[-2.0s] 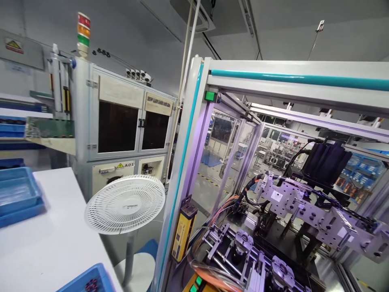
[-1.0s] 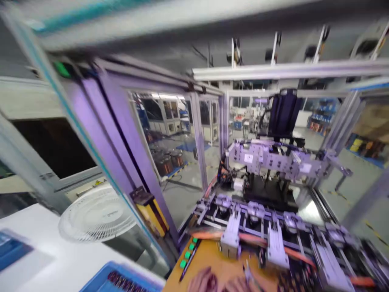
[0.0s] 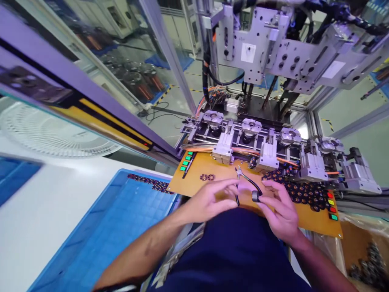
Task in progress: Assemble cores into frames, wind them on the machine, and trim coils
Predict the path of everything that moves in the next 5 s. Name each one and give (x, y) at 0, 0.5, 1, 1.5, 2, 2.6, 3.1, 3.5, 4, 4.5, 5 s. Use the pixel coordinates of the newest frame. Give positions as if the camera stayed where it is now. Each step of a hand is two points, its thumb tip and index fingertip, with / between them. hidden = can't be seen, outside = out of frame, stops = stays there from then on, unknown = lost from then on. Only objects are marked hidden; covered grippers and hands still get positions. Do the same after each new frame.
black-framed stator core: (256, 196) (230, 191) (215, 112) (213, 114) stops
black-framed stator core: hidden hidden hidden hidden hidden hidden (267, 197) (245, 191) (250, 121) stops
left hand: (235, 203)/(241, 185) (230, 197)/(230, 185) (218, 193)/(205, 171) (216, 188)/(202, 169) (215, 187)/(201, 169) (211, 187)/(199, 172) (238, 197)/(241, 183) (246, 201)/(250, 186) (207, 179)/(197, 167) (209, 179)/(200, 168) (209, 179)/(200, 168)
right hand: (262, 201)/(257, 200) (233, 196)/(227, 197) (214, 114)/(215, 116) (214, 116)/(213, 119) (220, 119)/(214, 121) (278, 188)/(273, 179) (271, 204)/(266, 201) (249, 198)/(243, 197) (254, 122)/(250, 125) (253, 125)/(251, 128) (261, 130)/(250, 129)

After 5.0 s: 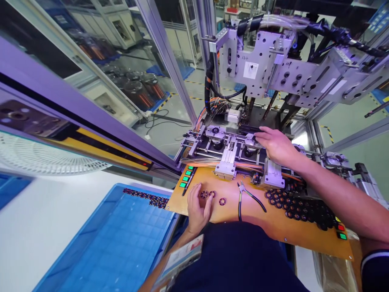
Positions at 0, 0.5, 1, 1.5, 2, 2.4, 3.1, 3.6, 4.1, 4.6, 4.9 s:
black-framed stator core: hidden hidden (271, 205) (256, 220) (305, 147) (298, 147) stops
left hand: (211, 195)/(202, 184) (206, 200)/(198, 188) (246, 216)/(245, 210) (256, 227)/(262, 217) (207, 195)/(198, 183) (207, 195)/(199, 184) (208, 195)/(200, 183) (209, 195)/(200, 183) (209, 195)/(200, 184) (204, 201)/(193, 190) (203, 203)/(192, 191)
right hand: (265, 145)/(254, 143) (288, 189)/(283, 179) (275, 211)/(269, 209) (260, 227)/(256, 227) (308, 151)/(303, 152) (302, 150)/(295, 151) (300, 150)/(293, 151) (310, 160)/(295, 152) (307, 161)/(292, 152) (310, 160)/(296, 150) (310, 162)/(295, 151)

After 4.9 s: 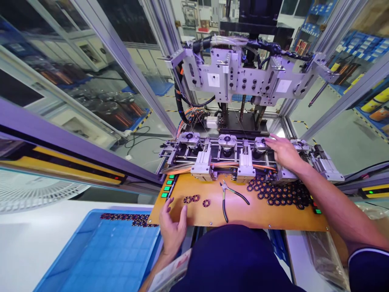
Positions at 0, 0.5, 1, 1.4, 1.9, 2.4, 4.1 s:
black-framed stator core: hidden hidden (261, 194) (241, 204) (241, 194) (299, 140) (301, 142)
left hand: (185, 207)/(172, 198) (190, 204)/(177, 194) (209, 207)/(208, 211) (242, 211)/(245, 199) (224, 208)/(222, 194) (182, 207)/(168, 200) (185, 208)/(173, 198)
right hand: (276, 150)/(264, 143) (274, 150)/(263, 142) (262, 199)/(256, 197) (246, 212)/(240, 208) (247, 195)/(243, 196) (304, 140)/(299, 142) unknown

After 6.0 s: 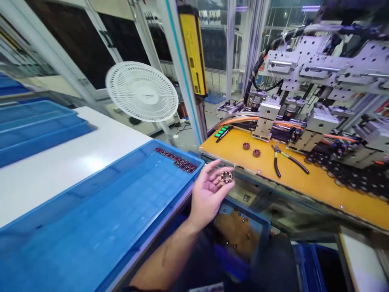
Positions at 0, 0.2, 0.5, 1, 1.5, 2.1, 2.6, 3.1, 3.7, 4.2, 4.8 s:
copper-wound stator: (227, 177) (235, 267) outside outside (260, 291) (253, 268) (248, 272) outside outside outside outside
left hand: (233, 183)/(220, 162) (240, 279)/(230, 241) outside outside/(241, 282) outside/(259, 266) (254, 290)/(247, 246) outside/(252, 264) outside outside outside outside

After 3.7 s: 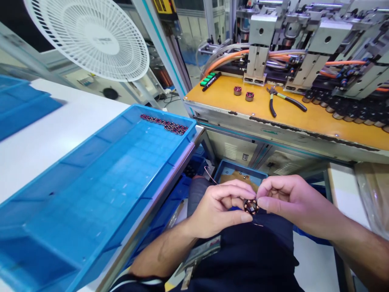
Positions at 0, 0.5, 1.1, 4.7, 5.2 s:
copper-wound stator: (252, 206) (251, 210) (249, 213) hidden hidden
left hand: (252, 223)/(255, 200) (253, 232)/(257, 202) (252, 238)/(254, 207) unknown
right hand: (255, 204)/(261, 208) (259, 206)/(265, 216) (269, 227)/(273, 232) unknown

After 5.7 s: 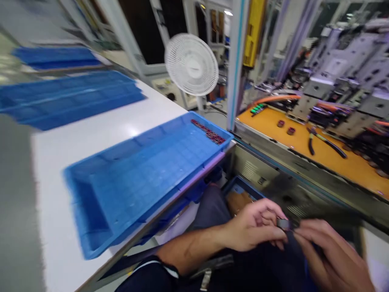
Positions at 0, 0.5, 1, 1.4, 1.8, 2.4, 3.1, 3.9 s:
copper-wound stator: (283, 224) (285, 221) (288, 224) (297, 223) (289, 227) (282, 221) (281, 221) (264, 197)
wire cutting pliers: (318, 139) (318, 139) (318, 139) (318, 139) (318, 139) (318, 139) (318, 139) (333, 220)
left hand: (285, 241)/(284, 224) (285, 237)/(284, 219) (285, 236)/(287, 222) (279, 223)/(281, 212) (296, 243)/(297, 223) (284, 230)/(289, 223) (277, 233)/(292, 234) (261, 205)/(269, 201)
right hand: (298, 242)/(293, 240) (295, 229)/(296, 238) (289, 240)/(280, 229) (294, 225)/(301, 224) (287, 238)/(294, 228) (326, 241)/(323, 243) (310, 194)/(307, 202) (324, 235)/(326, 207)

